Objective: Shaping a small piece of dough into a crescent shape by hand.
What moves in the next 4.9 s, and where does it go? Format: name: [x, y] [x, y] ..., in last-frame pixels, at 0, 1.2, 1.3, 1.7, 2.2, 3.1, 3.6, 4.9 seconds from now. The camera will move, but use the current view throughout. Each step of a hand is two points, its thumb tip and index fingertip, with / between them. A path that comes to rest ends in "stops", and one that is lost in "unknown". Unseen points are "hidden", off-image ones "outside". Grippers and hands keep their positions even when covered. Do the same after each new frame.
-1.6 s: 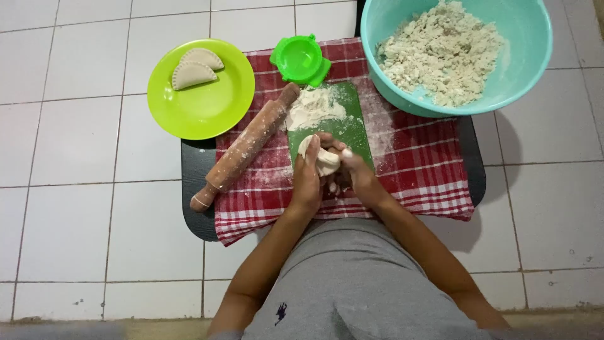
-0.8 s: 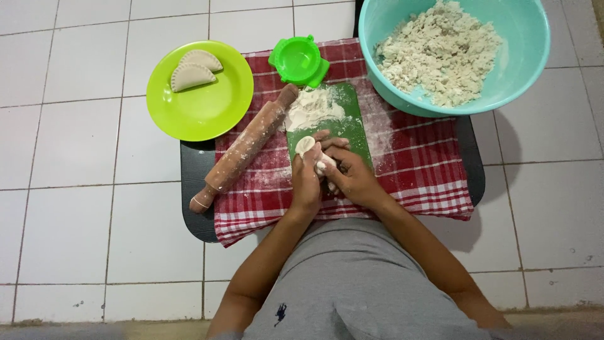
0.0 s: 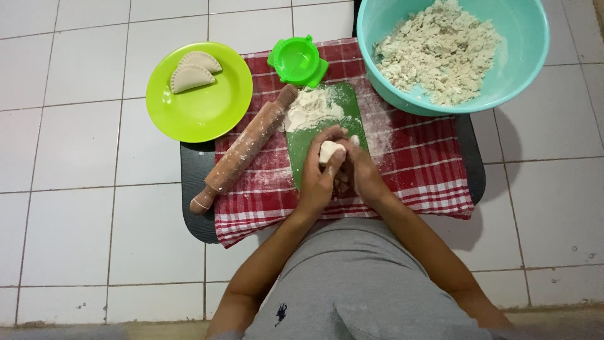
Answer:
small piece of white dough: [330, 152] [316, 158] [315, 157] [323, 155] [321, 155] [324, 156] stops
left hand: [340, 148]/[338, 123] [328, 143]/[337, 149] [331, 145]/[334, 153] [316, 143]/[334, 137] [320, 138]/[336, 139] [331, 151]/[334, 132] [333, 156]/[336, 125] [307, 143]/[324, 123]
right hand: [347, 139]/[324, 153] [331, 165]/[318, 168] [326, 168]/[318, 172] [328, 154]/[318, 157] [326, 157]/[319, 158] [322, 168]/[319, 157] [338, 150]/[320, 150] [340, 154]/[325, 143]

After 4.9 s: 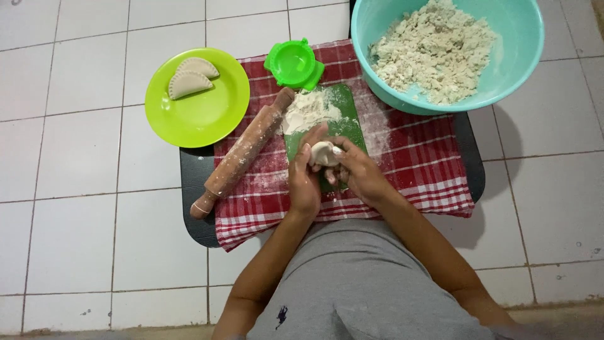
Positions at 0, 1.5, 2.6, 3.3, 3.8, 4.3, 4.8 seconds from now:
small piece of white dough: [324, 154] [320, 155] [320, 158] [323, 152] [317, 165] [322, 157] [320, 154]
left hand: [303, 145]/[320, 125] [311, 143]/[328, 135] [315, 143]/[324, 130] [312, 148]/[315, 123] [309, 148]/[323, 142] [324, 150]/[323, 131] [294, 145]/[313, 126]
right hand: [337, 155]/[322, 144] [331, 164]/[318, 148] [328, 163]/[318, 137] [336, 160]/[324, 140] [330, 166]/[321, 160] [341, 157]/[331, 156] [328, 166]/[320, 148]

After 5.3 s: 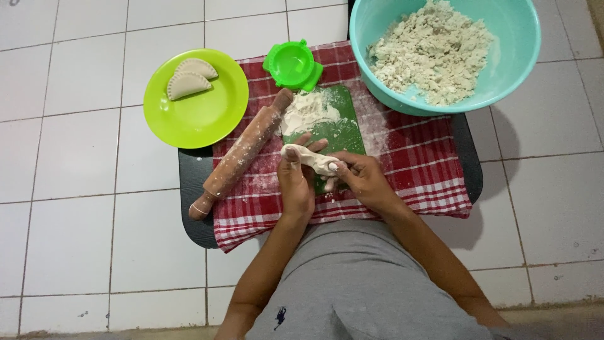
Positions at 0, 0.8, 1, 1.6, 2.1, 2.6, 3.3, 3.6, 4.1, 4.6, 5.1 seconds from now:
small piece of white dough: [313, 160] [310, 164] [308, 166] [306, 160] [327, 156] [332, 155] [322, 161] [319, 165] [317, 172] [304, 172] [305, 179]
left hand: [288, 148]/[307, 136] [288, 152]/[298, 146] [283, 152]/[294, 144] [266, 156]/[291, 135] [322, 159]/[323, 127] [333, 166]/[313, 120] [316, 151]/[326, 142] [295, 154]/[317, 155] [276, 151]/[296, 157] [276, 160]/[295, 147] [273, 157]/[286, 165]
right hand: [335, 164]/[324, 160] [325, 172]/[327, 162] [326, 174]/[327, 166] [330, 170]/[326, 160] [345, 155]/[332, 146] [336, 163]/[329, 142] [329, 168]/[325, 152] [335, 163]/[322, 156] [325, 175]/[318, 162] [326, 187]/[320, 168] [322, 189]/[316, 173]

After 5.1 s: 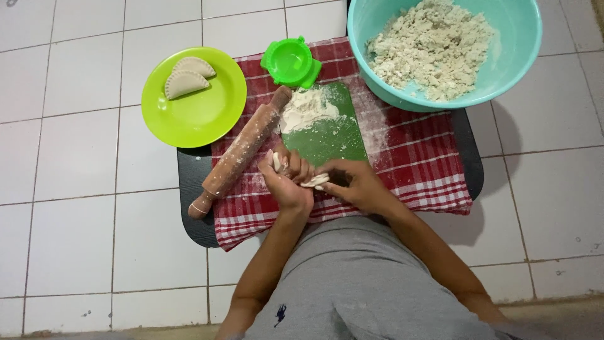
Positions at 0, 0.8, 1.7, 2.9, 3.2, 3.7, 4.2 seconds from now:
small piece of white dough: [304, 177] [306, 159] [333, 154] [321, 153] [320, 153] [316, 167] [309, 172]
left hand: [271, 155]/[285, 163] [286, 136]/[290, 122] [349, 157]/[342, 128] [317, 139]/[330, 134] [317, 138]/[327, 136] [288, 137]/[310, 159] [272, 152]/[292, 164]
right hand: [321, 187]/[315, 171] [332, 164]/[327, 157] [345, 146]/[340, 144] [331, 159]/[330, 145] [330, 159]/[328, 148] [325, 165]/[326, 159] [320, 176]/[319, 165]

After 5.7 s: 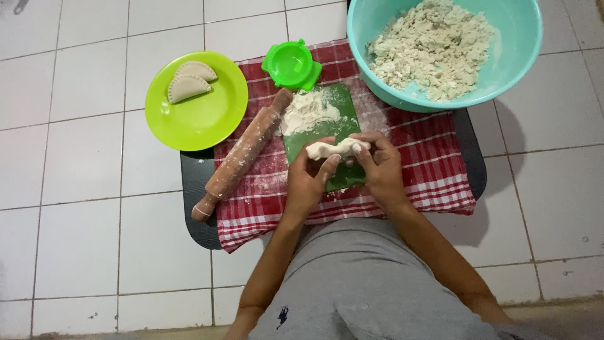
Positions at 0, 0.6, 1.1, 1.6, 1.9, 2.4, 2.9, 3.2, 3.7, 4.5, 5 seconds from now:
small piece of white dough: [337, 148] [322, 157] [322, 157] [320, 159] [321, 160] [322, 156] [322, 157] [321, 155] [325, 150] [337, 156] [327, 153]
left hand: [342, 158]/[333, 138] [333, 156]/[328, 151] [324, 153]/[326, 152] [293, 145]/[313, 139] [299, 145]/[310, 143] [288, 142]/[304, 132] [302, 150]/[308, 142] [291, 145]/[302, 139] [312, 154]/[299, 129] [337, 169]/[336, 143] [333, 161]/[328, 132]
right hand: [358, 144]/[356, 137] [338, 154]/[338, 150] [341, 156]/[336, 147] [336, 165]/[330, 154] [337, 164]/[331, 158] [337, 161]/[334, 157] [339, 158]/[333, 153] [341, 156]/[335, 152] [349, 152]/[336, 144] [336, 160]/[327, 146] [336, 157]/[328, 139]

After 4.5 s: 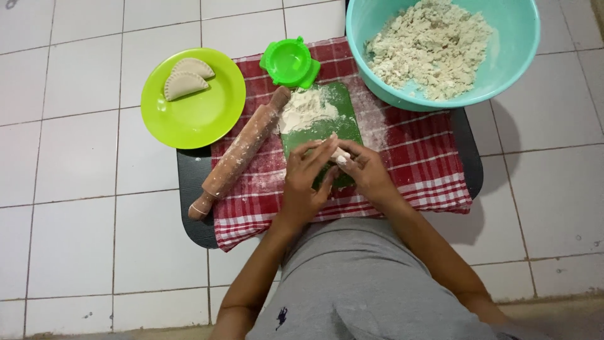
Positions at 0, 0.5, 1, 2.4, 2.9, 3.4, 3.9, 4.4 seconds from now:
small piece of white dough: [337, 155] [327, 152] [335, 142] [330, 146] [328, 151] [319, 136] [320, 132] [315, 126]
left hand: [337, 169]/[336, 142] [333, 160]/[328, 132] [339, 146]/[337, 143] [318, 130]/[332, 132] [322, 136]/[327, 131] [305, 123]/[313, 127] [306, 124]/[314, 126] [316, 123]/[310, 103]
right hand: [335, 159]/[326, 146] [336, 156]/[327, 138] [348, 142]/[342, 133] [340, 149]/[337, 137] [339, 165]/[329, 154] [327, 132]/[307, 133] [327, 128]/[310, 122] [321, 127]/[311, 124]

